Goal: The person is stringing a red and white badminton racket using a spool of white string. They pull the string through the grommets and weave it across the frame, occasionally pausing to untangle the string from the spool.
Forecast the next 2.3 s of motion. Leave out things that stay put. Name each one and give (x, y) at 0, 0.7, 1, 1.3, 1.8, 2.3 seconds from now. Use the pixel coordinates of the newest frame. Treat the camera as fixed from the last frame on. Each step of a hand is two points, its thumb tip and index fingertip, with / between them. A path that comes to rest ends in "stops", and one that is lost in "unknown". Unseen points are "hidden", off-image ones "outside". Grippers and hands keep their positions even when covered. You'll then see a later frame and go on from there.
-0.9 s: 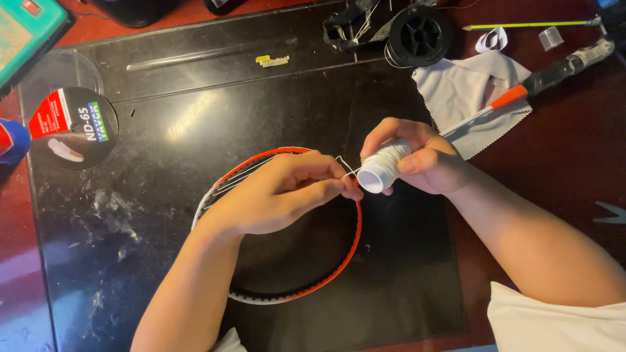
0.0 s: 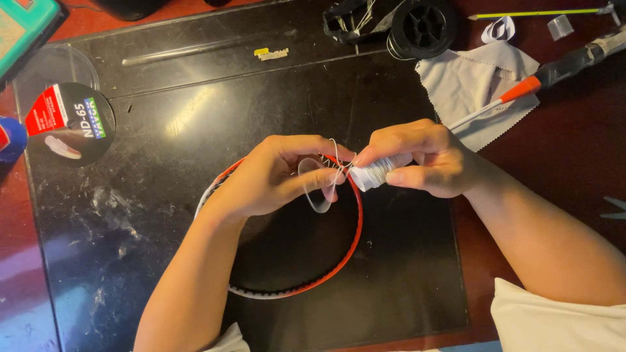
spool of white string: (379, 170) (490, 69) (462, 121) (411, 138) (373, 146) (358, 156)
left hand: (335, 175)/(350, 168) (325, 148)/(346, 149) (326, 155)/(345, 129) (331, 162)/(347, 129) (343, 190)/(350, 136) (328, 167)/(345, 133)
right hand: (392, 177)/(363, 164) (526, 71)/(478, 45) (495, 116)/(442, 115) (406, 149)/(391, 129) (372, 157)/(357, 133) (361, 166)/(344, 143)

